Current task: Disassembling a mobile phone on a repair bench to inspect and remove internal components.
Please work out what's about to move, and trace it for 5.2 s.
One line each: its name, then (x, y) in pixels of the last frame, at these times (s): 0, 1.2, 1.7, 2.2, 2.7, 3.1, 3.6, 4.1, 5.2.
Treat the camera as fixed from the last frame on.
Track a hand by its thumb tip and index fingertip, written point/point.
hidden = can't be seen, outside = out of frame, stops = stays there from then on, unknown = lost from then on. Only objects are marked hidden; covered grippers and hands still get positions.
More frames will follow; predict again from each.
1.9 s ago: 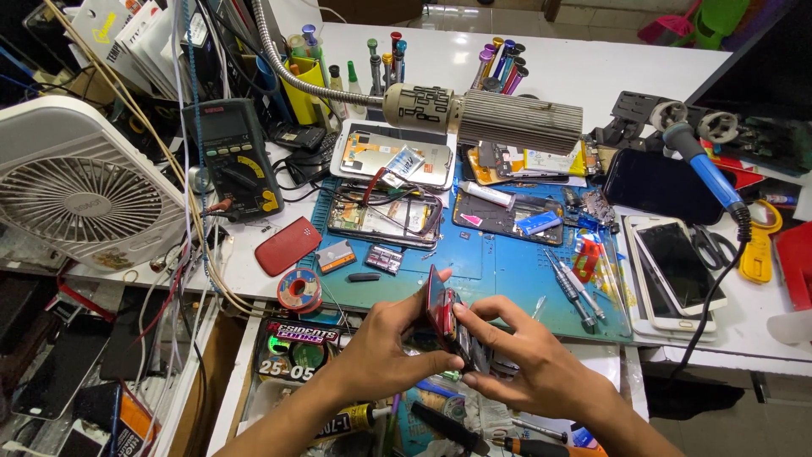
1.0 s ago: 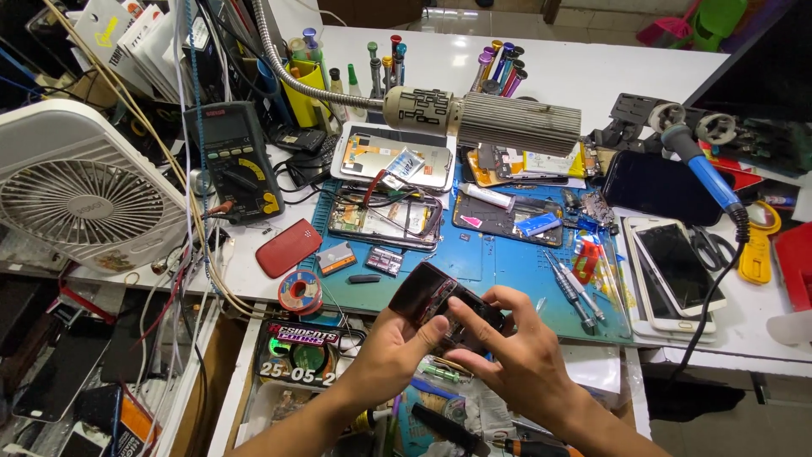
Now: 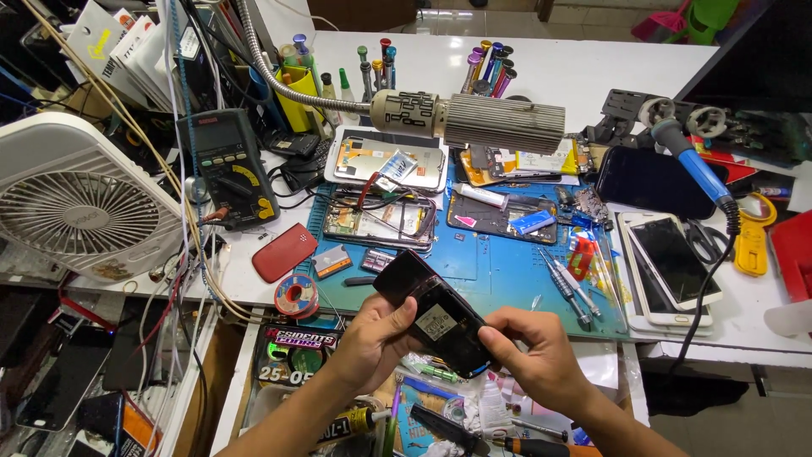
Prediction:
red and black slider phone: (429, 310) (449, 333) (459, 343) (454, 334) (457, 331) (457, 332) (457, 334) (465, 332) (468, 314)
black phone rear housing frame: (452, 333) (456, 365) (463, 375) (459, 369) (459, 369) (456, 368) (454, 368) (463, 368) (467, 344)
left hand: (414, 302)/(433, 301) (442, 320)/(460, 305) (458, 338)/(471, 319) (454, 329)/(463, 306) (450, 333)/(456, 325) (449, 334)/(455, 328) (447, 336)/(448, 339) (454, 339)/(450, 306) (454, 334)/(438, 363)
right hand: (482, 331)/(480, 349) (473, 338)/(472, 309) (476, 339)/(479, 344) (467, 340)/(465, 312) (467, 339)/(467, 315) (467, 342)/(469, 321) (467, 345)/(470, 319) (478, 336)/(477, 314) (483, 313)/(481, 296)

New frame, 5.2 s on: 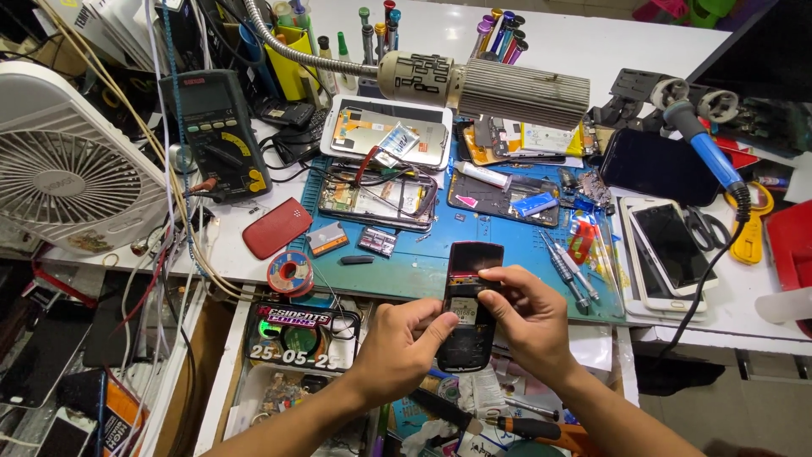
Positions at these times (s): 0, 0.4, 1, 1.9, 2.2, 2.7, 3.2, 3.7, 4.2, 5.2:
red and black slider phone: (468, 297) (478, 288) (482, 287) (493, 303) (495, 306) (491, 305) (477, 296) (428, 287) (434, 300) (438, 307)
black phone rear housing frame: (466, 328) (475, 316) (477, 316) (509, 330) (512, 332) (526, 329) (479, 323) (437, 316) (446, 325) (455, 327)
left hand: (454, 317)/(436, 346) (464, 325)/(478, 308) (461, 321)/(479, 302) (474, 347)/(488, 315) (474, 349)/(488, 317) (475, 355)/(497, 314) (451, 314)/(465, 286) (415, 279)/(407, 227) (435, 282)/(419, 230) (435, 280)/(419, 246)
right hand: (483, 296)/(482, 279) (493, 287)/(492, 268) (499, 290)/(499, 271) (493, 281)/(481, 267) (488, 283)/(475, 272) (466, 299)/(454, 294) (490, 286)/(488, 268) (435, 375)/(435, 314) (453, 375)/(443, 312) (469, 354)/(445, 309)

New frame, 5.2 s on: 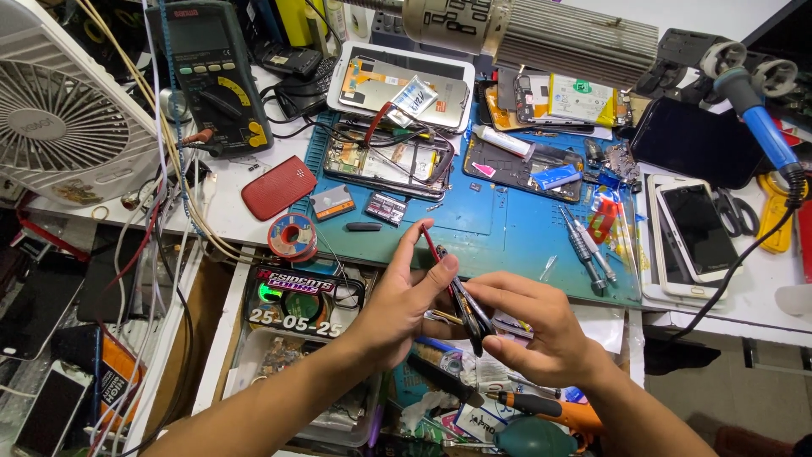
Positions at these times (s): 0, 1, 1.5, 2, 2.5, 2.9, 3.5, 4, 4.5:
black phone rear housing frame: (471, 310) (470, 302) (478, 289) (478, 287) (475, 285) (475, 305) (474, 310) (475, 305) (482, 313)
left hand: (453, 258)/(433, 220) (449, 263)/(416, 213) (451, 268)/(408, 219) (449, 267)/(403, 218) (443, 266)/(399, 220) (450, 303)/(404, 206) (451, 299)/(430, 195) (460, 284)/(434, 199) (455, 271)/(435, 236)
right hand: (487, 341)/(461, 290) (496, 342)/(462, 279) (506, 309)/(459, 275) (506, 304)/(459, 282) (503, 303)/(458, 273) (518, 359)/(476, 293) (487, 371)/(471, 292) (491, 351)/(474, 284) (506, 339)/(481, 280)

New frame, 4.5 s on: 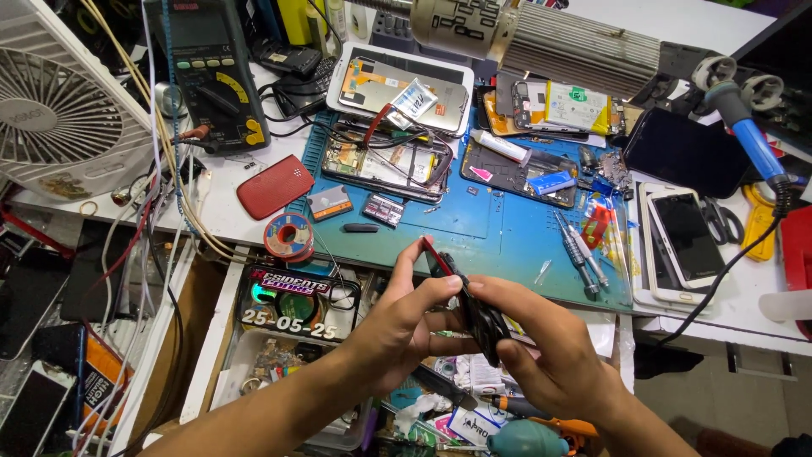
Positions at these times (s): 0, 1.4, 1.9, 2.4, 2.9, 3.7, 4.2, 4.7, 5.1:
red and black slider phone: (461, 292) (456, 281) (453, 293) (429, 306) (450, 282) stops
black phone rear housing frame: (481, 317) (493, 289) (473, 275) (450, 287) (472, 287) (466, 313) (467, 317) (473, 295) (472, 294)
left hand: (456, 275)/(433, 239) (468, 298)/(457, 266) (447, 266)/(480, 257) (429, 248)/(470, 275) (389, 214)/(456, 252) (464, 298)/(423, 196) (466, 306)/(427, 200) (479, 334)/(442, 209) (478, 329)/(441, 211)
right hand: (506, 343)/(481, 285) (523, 256)/(517, 261) (521, 268)/(518, 226) (487, 300)/(469, 292) (482, 307)/(477, 276) (470, 322)/(459, 302) (474, 324)/(460, 305) (480, 321)/(468, 301) (481, 321)/(466, 303)

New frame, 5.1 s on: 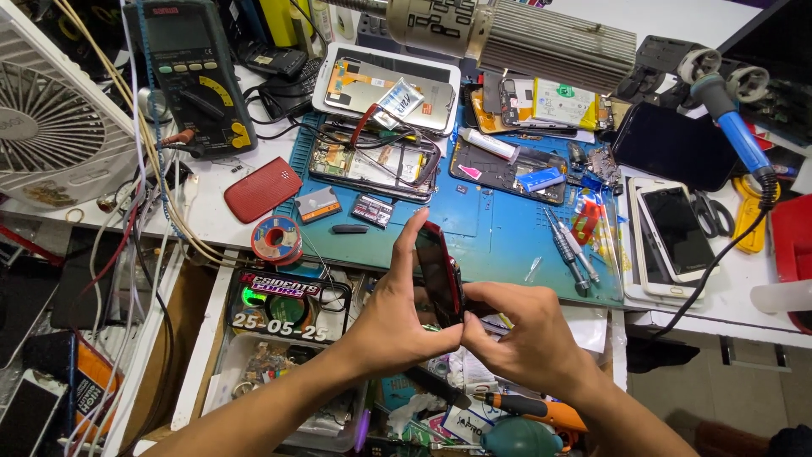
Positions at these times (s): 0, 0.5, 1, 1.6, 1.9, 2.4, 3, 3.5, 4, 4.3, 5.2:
red and black slider phone: (439, 275) (441, 283) (442, 285) (445, 288) (446, 289) (446, 290) (445, 289) (439, 288) (439, 280) (450, 285) (462, 302)
black phone rear housing frame: (459, 289) hidden hidden hidden hidden hidden hidden hidden (455, 309) (466, 315) (481, 303)
left hand: (465, 324)/(427, 207) (471, 338)/(435, 223) (469, 333)/(441, 231) (462, 345)/(447, 239) (462, 344)/(447, 243) (476, 343)/(443, 244) (476, 341)/(440, 242) (471, 336)/(429, 222) (448, 339)/(421, 198) (456, 340)/(424, 203) (471, 326)/(474, 277)
right hand: (469, 316)/(454, 298) (473, 315)/(452, 264) (466, 306)/(450, 269) (469, 306)/(455, 280) (471, 305)/(458, 286) (473, 301)/(456, 284) (475, 302)/(455, 280) (466, 301)/(454, 269) (469, 388)/(458, 306) (478, 384)/(465, 305) (485, 338)/(486, 284)

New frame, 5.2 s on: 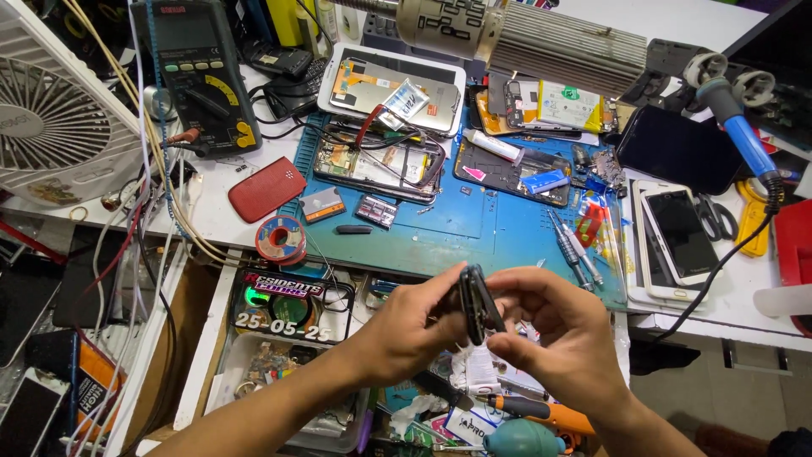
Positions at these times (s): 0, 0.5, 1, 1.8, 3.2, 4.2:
red and black slider phone: (467, 302) (478, 288) (465, 278) (422, 261) (405, 253) (399, 256)
black phone rear housing frame: (486, 303) (505, 292) (502, 285) (495, 279) (481, 278) (481, 274)
left hand: (476, 327)/(478, 277) (483, 332)/(490, 304) (472, 313)/(478, 303) (461, 283)/(460, 268) (448, 287)/(441, 246) (443, 287)/(434, 248)
right hand: (490, 339)/(491, 284) (526, 269)/(521, 260) (526, 264)/(524, 250) (513, 265)/(509, 232) (469, 292)/(454, 277) (472, 292)/(454, 278)

